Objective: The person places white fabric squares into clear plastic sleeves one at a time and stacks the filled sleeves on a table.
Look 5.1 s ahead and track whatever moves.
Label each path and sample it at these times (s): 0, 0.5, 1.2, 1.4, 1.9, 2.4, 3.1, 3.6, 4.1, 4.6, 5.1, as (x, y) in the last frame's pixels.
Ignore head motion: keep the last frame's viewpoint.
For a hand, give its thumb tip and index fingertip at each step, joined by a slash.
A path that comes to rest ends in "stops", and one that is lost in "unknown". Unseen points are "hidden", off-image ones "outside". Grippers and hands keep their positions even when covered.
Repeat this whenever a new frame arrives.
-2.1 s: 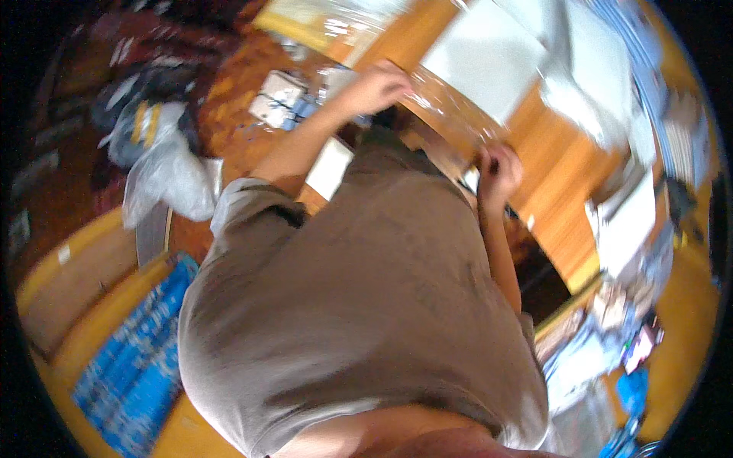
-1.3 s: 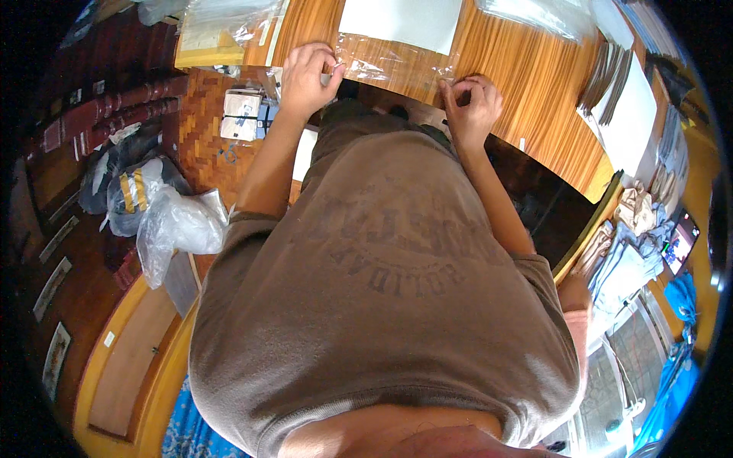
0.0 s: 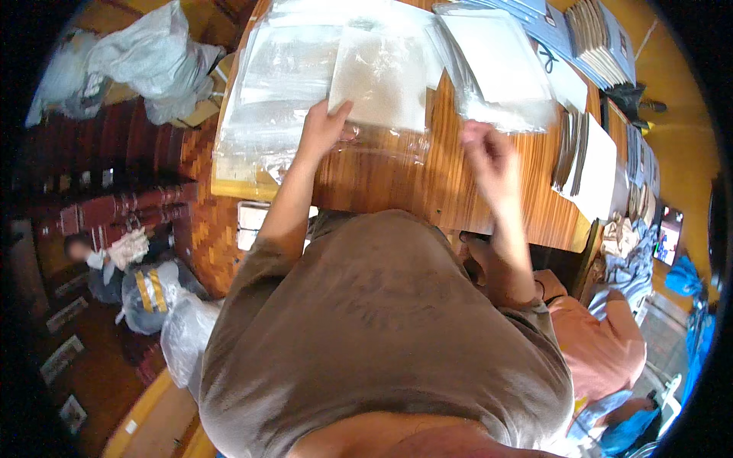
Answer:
clear plastic sleeve with white square: (381, 84) (403, 72) (403, 72) (403, 72) (403, 72) (403, 72) (403, 60) (409, 41) stops
clear plastic sleeve with white square: (499, 62) (499, 62) (499, 62) (499, 62) (499, 62) (499, 62) (525, 70) (429, 118) (411, 126) (419, 108) (407, 116)
left hand: (350, 104)/(347, 110) (165, 289)/(265, 237) (326, 254)/(411, 233) (430, 297)/(504, 270) (575, 301)/(608, 275) (438, 16)/outside (363, 56)/(356, 58) (385, 96)/(385, 75) (437, 165)/(450, 154) (472, 158)/(482, 149) (463, 157)/(474, 148)
right hand: (470, 138)/(470, 133) (434, 199)/(424, 122) (489, 211)/(478, 124) (531, 237)/(519, 144) (595, 266)/(599, 198) (544, 68)/(555, 28) (524, 125)/(530, 111) (396, 174)/(398, 149) (455, 194)/(461, 182) (483, 167)/(484, 163) (458, 188)/(459, 168)

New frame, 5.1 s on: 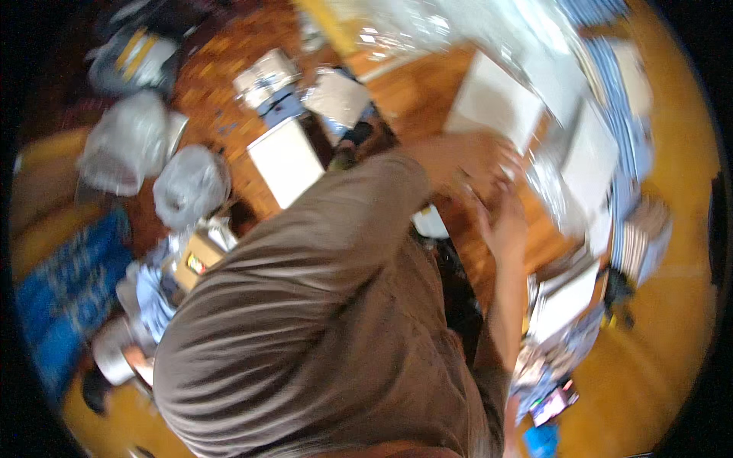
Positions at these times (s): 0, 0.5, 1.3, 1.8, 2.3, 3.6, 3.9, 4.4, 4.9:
clear plastic sleeve with white square: (493, 114) (488, 118) (488, 117) (491, 121) (491, 125) (473, 131) (475, 135) (473, 145) (473, 146)
left hand: (498, 185)/(512, 188) (486, 181)/(509, 185) (490, 176)/(508, 184) (489, 181)/(508, 186) (429, 184)/(453, 165) (396, 154)/(376, 141) (411, 156)/(399, 163) (407, 167)/(400, 173) (426, 149)/(426, 137)
right hand: (481, 199)/(497, 187) (465, 204)/(485, 193) (452, 191)/(458, 187) (435, 203)/(445, 185) (470, 220)/(476, 210) (466, 209)/(468, 219) (469, 209)/(471, 219) (436, 196)/(403, 191) (474, 213)/(488, 213)

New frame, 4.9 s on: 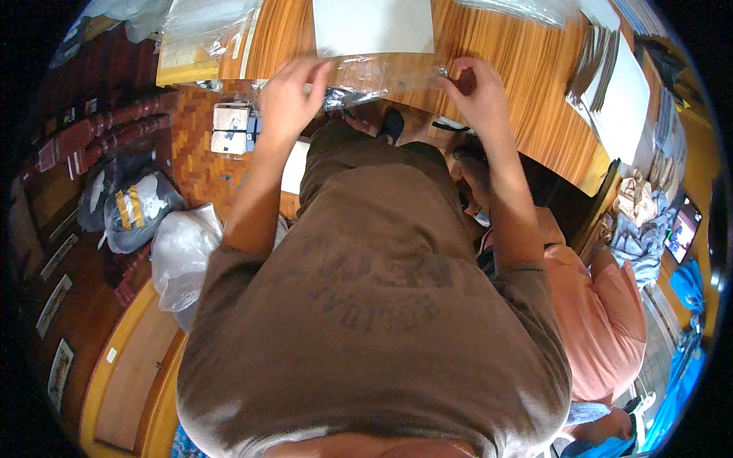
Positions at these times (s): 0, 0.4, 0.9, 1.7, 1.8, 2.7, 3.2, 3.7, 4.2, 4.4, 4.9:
clear plastic sleeve with white square: (374, 25) (381, 15) (381, 19) (380, 1) (368, 5) outside outside outside hidden hidden hidden
left hand: (335, 69)/(329, 60) (400, 47)/(418, 30) (376, 115)/(405, 88) (317, 71)/(305, 51) (333, 46)/(327, 44) outside (350, 20)/outside (426, 29)/(444, 13) (426, 28)/(452, 19) (418, 26)/(449, 18) (420, 26)/(455, 20)
right hand: (444, 76)/(459, 65) (441, 81)/(448, 83) (445, 73)/(454, 75) (449, 45)/(473, 37) (420, 27)/(434, 28) outside (394, 45)/(403, 24) (451, 45)/(454, 31) (459, 73)/(458, 65) (428, 43)/(421, 28) (414, 55)/(409, 46)

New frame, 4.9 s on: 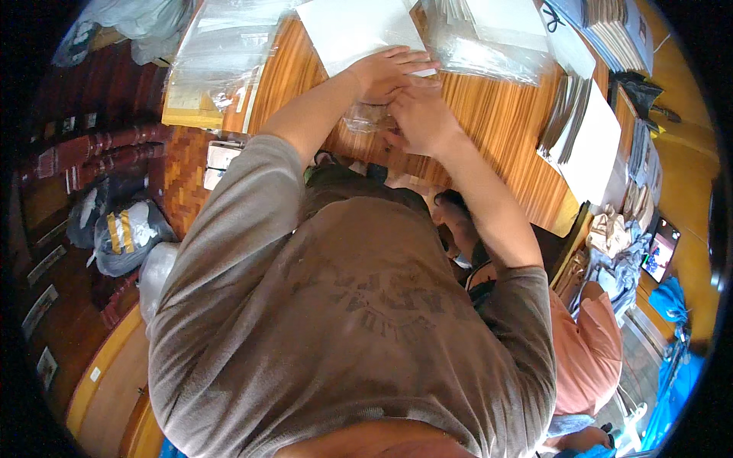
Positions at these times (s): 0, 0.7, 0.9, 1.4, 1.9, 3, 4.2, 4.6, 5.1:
clear plastic sleeve with white square: (366, 41) (373, 40) (370, 50) (373, 65) (376, 78) (379, 94) (383, 100) (380, 103) (375, 104)
left hand: (407, 89)/(439, 83) (396, 90)/(416, 79) (362, 134)/(362, 107) (332, 148)/(333, 139) (330, 149)/(321, 148) (331, 155)/(332, 156) (366, 162)/(361, 155) (361, 161)/(363, 157) (356, 178)/(356, 161)
right hand: (400, 120)/(396, 111) (426, 126)/(419, 114) (435, 134)/(432, 121) (421, 143)/(423, 137) (429, 138)/(436, 139) (437, 140)/(431, 143) (425, 147)/(437, 149) (403, 148)/(397, 151) (445, 141)/(436, 146)

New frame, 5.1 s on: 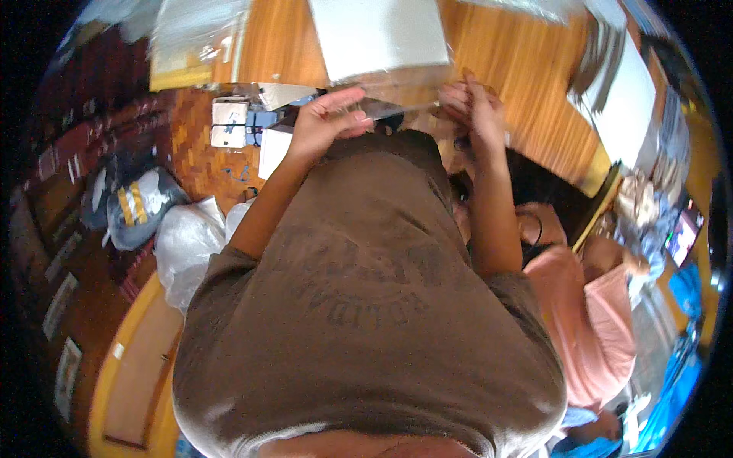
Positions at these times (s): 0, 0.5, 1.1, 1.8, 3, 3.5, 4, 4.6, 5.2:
clear plastic sleeve with white square: (380, 34) (289, 2) outside outside stops
left hand: (362, 117)/(363, 98) (254, 74)/(252, 53) outside (351, 4)/outside (409, 17)/(443, 17) (409, 17)/(438, 13) (413, 17)/(445, 12) (416, 17)/(446, 15) (386, 90)/(385, 66)
right hand: (464, 79)/(454, 85) outside outside (417, 41)/(427, 20) (466, 52)/(460, 42) (435, 44)/(423, 24) (420, 74)/(413, 61) (412, 72)/(393, 54) (465, 72)/(466, 64)

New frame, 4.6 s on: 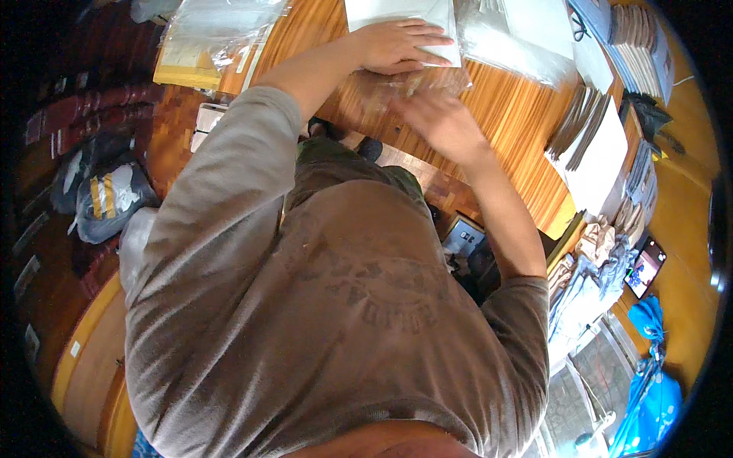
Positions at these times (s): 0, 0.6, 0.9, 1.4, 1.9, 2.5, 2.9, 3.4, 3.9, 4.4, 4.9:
clear plastic sleeve with white square: (402, 26) (399, 33) (391, 38) (391, 41) (379, 40) (350, 22) outside outside outside hidden hidden
clear plastic sleeve with white square: (533, 25) (533, 25) (533, 25) (533, 25) (533, 25) (533, 25) (527, 1) (393, 7) (381, 6) (383, 7) (381, 15)
left hand: (422, 64)/(450, 66) (386, 132)/(388, 109) (377, 124)/(370, 118) (373, 120)/(369, 99) (345, 148)/(358, 120) (287, 57)/(293, 55) outside (374, 24)/outside (411, 56)/(429, 44) (411, 69)/(432, 61) (413, 71)/(439, 65)
right hand: (413, 118)/(400, 99) (457, 122)/(460, 115) (455, 114)/(462, 112) (453, 106)/(465, 99) (440, 127)/(458, 103) (400, 41)/(397, 47) (496, 2)/(513, 11) (383, 64)/(393, 60) (433, 87)/(438, 65) (442, 80)/(443, 68) (438, 116)/(435, 106)

